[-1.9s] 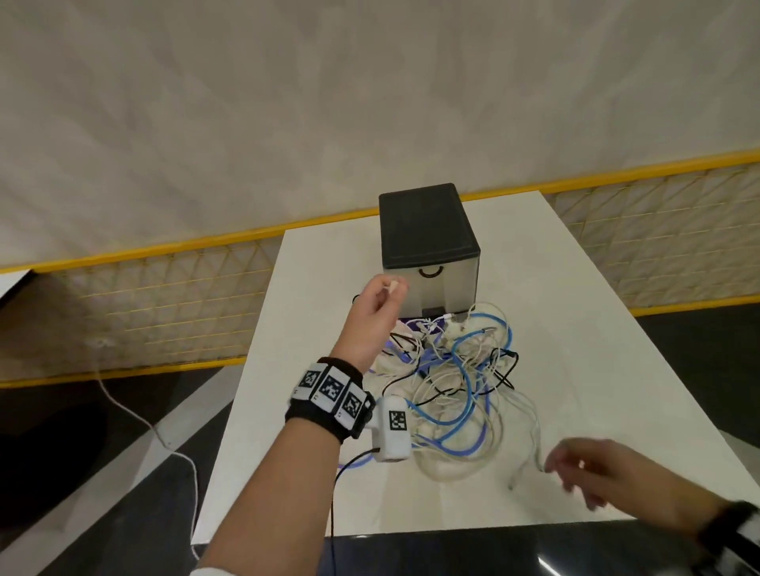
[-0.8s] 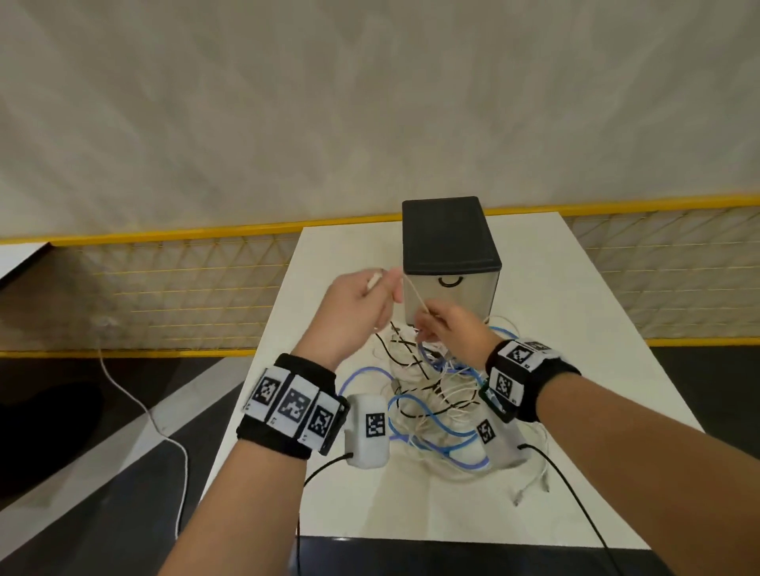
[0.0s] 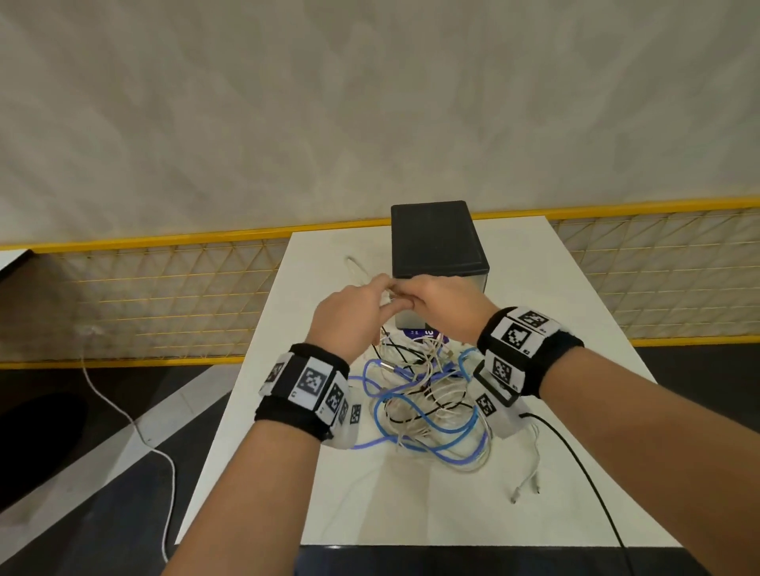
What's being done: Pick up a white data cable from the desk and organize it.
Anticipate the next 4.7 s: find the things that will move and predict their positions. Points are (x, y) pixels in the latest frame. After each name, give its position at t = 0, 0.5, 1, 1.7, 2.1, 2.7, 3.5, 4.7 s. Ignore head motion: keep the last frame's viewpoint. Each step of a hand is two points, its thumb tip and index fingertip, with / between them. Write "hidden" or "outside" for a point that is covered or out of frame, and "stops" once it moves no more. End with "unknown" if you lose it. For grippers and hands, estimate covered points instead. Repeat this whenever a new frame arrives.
white data cable: (382, 285) (321, 312) (365, 264) (329, 254) (374, 307) (360, 512) (386, 564) outside
left hand: (410, 296)/(396, 288) (395, 308)/(400, 278) (347, 251)/(355, 233) (342, 263)/(338, 238) (395, 308)/(377, 305) (370, 351)/(383, 384) (324, 357)/(344, 388) (408, 401)/(418, 387)
right hand: (400, 294)/(394, 298) (412, 322)/(402, 332) (417, 332)/(415, 347) (425, 312)/(417, 323) (405, 331)/(401, 338) (397, 506)/(411, 475) outside/(363, 574) (437, 384)/(428, 387)

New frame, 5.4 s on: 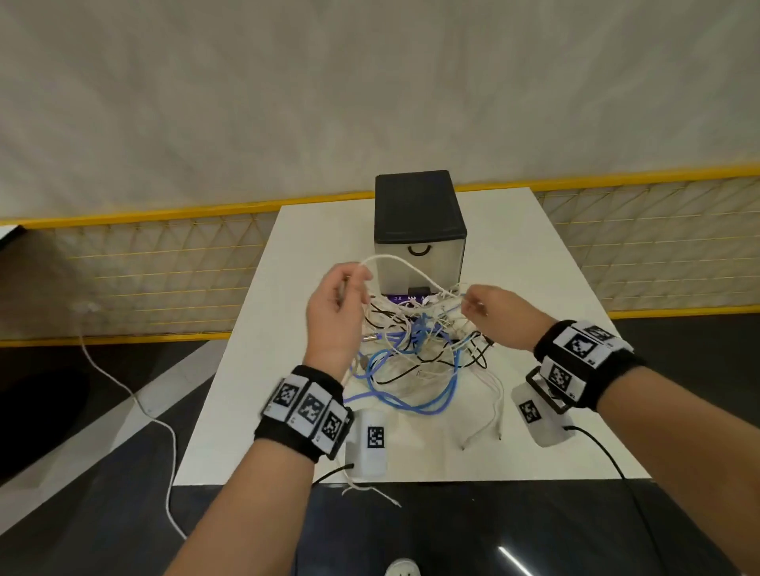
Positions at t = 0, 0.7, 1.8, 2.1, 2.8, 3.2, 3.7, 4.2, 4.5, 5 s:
white data cable: (362, 487) (365, 470) (377, 486) (372, 446) (328, 515) (328, 493) (340, 532) (328, 505) (333, 506) (319, 520)
white data cable: (406, 264) (400, 259) (399, 298) (367, 315) (405, 308) (354, 271) (357, 240) (385, 264) (400, 258) (410, 365)
left hand: (360, 271)/(372, 277) (345, 241)/(357, 250) (387, 252)/(396, 261) (328, 211)/(325, 221) (400, 297)/(408, 288) (316, 247)/(317, 263) (422, 310)/(430, 271) (320, 234)/(317, 249) (374, 269)/(355, 211) (354, 340)/(371, 304)
right hand: (464, 306)/(467, 315) (459, 294)/(458, 300) (408, 298)/(412, 233) (427, 330)/(426, 350) (412, 312)/(416, 333) (438, 328)/(444, 347) (420, 309)/(412, 319) (460, 308)/(462, 327) (426, 258)/(422, 278) (412, 371)/(418, 390)

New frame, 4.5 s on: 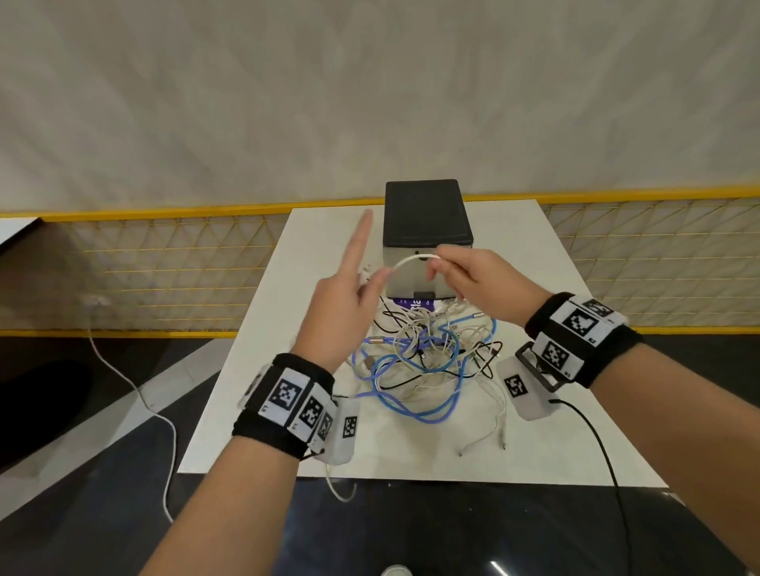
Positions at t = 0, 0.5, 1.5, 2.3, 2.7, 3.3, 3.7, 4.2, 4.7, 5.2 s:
white data cable: (337, 489) (323, 502) (387, 410) (393, 443) (424, 430) (415, 442) (371, 481) (343, 482) (358, 455) (362, 435)
white data cable: (410, 257) (415, 359) hidden hidden hidden hidden hidden hidden hidden hidden
white data cable: hidden hidden hidden (456, 397) (443, 333) (406, 345) (412, 281) (415, 294) (373, 259) (393, 242)
left hand: (385, 265)/(370, 211) (363, 334)/(381, 299) (338, 260)/(347, 294) (405, 329)/(407, 333) (433, 308)/(442, 324) (368, 245)/(364, 274) (402, 263)/(397, 281) (419, 283)/(403, 291) (414, 279)/(414, 253) (348, 208)/(345, 212)
right hand: (435, 258)/(429, 278) (417, 365)/(422, 384) (413, 456)/(405, 459) (461, 386)/(461, 397) (436, 341)/(424, 341) (440, 330)/(445, 342) (426, 287)/(429, 305) (419, 288)/(416, 306) (429, 308)/(429, 324) (447, 299)/(447, 317)

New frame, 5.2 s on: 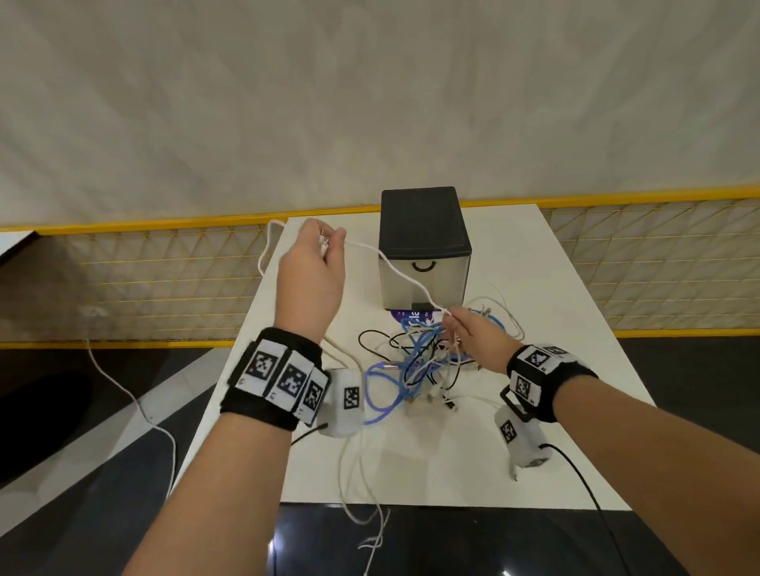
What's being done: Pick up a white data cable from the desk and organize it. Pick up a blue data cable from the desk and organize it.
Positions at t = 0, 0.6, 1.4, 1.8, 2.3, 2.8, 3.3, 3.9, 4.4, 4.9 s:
white data cable: (354, 469) (341, 508) (408, 522) (407, 505) (351, 456) (364, 480) (368, 490) (328, 457) (360, 498) (378, 473)
white data cable: (386, 259) (409, 316) hidden hidden hidden hidden hidden hidden hidden hidden
blue data cable: (389, 380) (389, 380) (389, 380) (389, 380) (389, 380) (389, 380) (373, 411) (352, 390) (377, 358) (380, 334)
left hand: (337, 227)/(334, 230) (401, 310)/(379, 305) (426, 358)/(426, 383) (376, 331)/(380, 356) (299, 292)/(303, 323) (317, 322)/(344, 350) (324, 333)/(331, 367) (340, 342)/(341, 341) (388, 289)/(389, 294) (357, 253)/(367, 263)
right hand: (444, 316)/(444, 334) (430, 331)/(427, 344) (382, 478)/(383, 387) (377, 434)/(376, 444) (372, 485)/(368, 494) (435, 533)/(394, 502) (407, 383)/(405, 384) (378, 349)/(381, 346) (395, 291)/(396, 288) (380, 318)/(382, 299)

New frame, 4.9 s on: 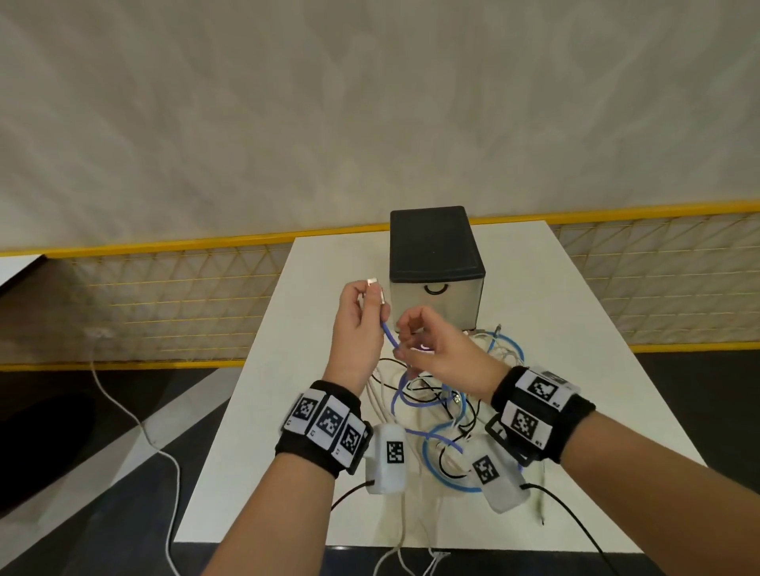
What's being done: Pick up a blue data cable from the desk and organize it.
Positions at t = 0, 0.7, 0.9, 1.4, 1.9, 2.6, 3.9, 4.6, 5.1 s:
white data cable: (400, 523) (386, 531) (386, 534) (383, 524) (378, 523) (379, 527) outside (384, 539) (365, 530)
blue data cable: (410, 386) (422, 399) (439, 412) (435, 394) (428, 386) (420, 381) (440, 506) (429, 429) (372, 294)
left hand: (373, 284)/(383, 293) (408, 342)/(416, 341) (430, 365)/(439, 367) (408, 349)/(412, 358) (385, 335)/(388, 343) (365, 312)/(359, 307) (417, 327)/(414, 350) (431, 308)/(428, 323) (387, 292)/(386, 244)
right hand: (397, 351)/(399, 331) (425, 323)/(419, 366) (414, 345)/(419, 360) (420, 359)/(418, 355) (427, 362)/(439, 360) (399, 334)/(392, 331) (429, 349)/(430, 367) (444, 321)/(441, 326) (460, 321)/(452, 332)

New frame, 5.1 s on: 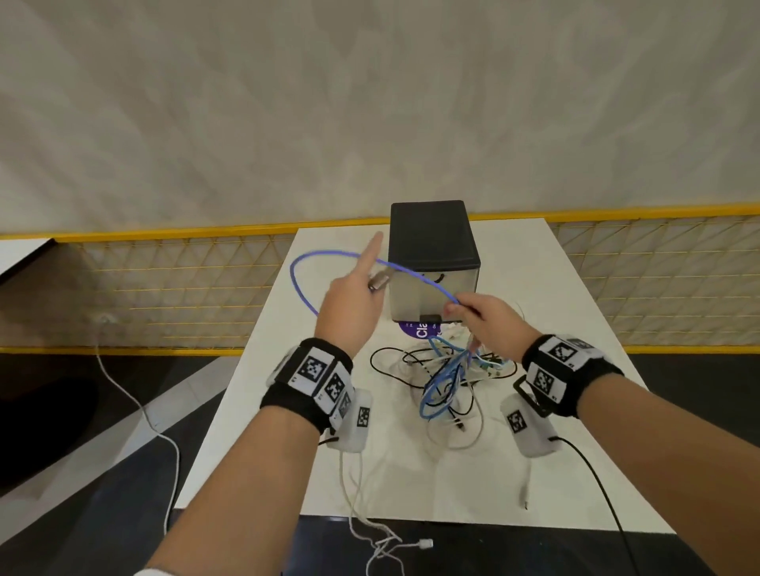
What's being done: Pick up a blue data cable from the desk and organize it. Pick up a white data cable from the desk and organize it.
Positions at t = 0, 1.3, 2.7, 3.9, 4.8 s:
white data cable: (354, 493) (372, 480) (374, 498) (450, 556) (431, 505)
blue data cable: (362, 258) (393, 270) (358, 490) (437, 512) (418, 488)
left hand: (383, 274)/(383, 229) (362, 233)/(362, 254) (426, 343)/(428, 364) (396, 338)/(396, 387) (427, 338)/(438, 349)
right hand: (452, 305)/(444, 315) (449, 294)/(443, 300) (353, 498)/(337, 478) (411, 477)/(398, 472) (499, 417)/(499, 424)

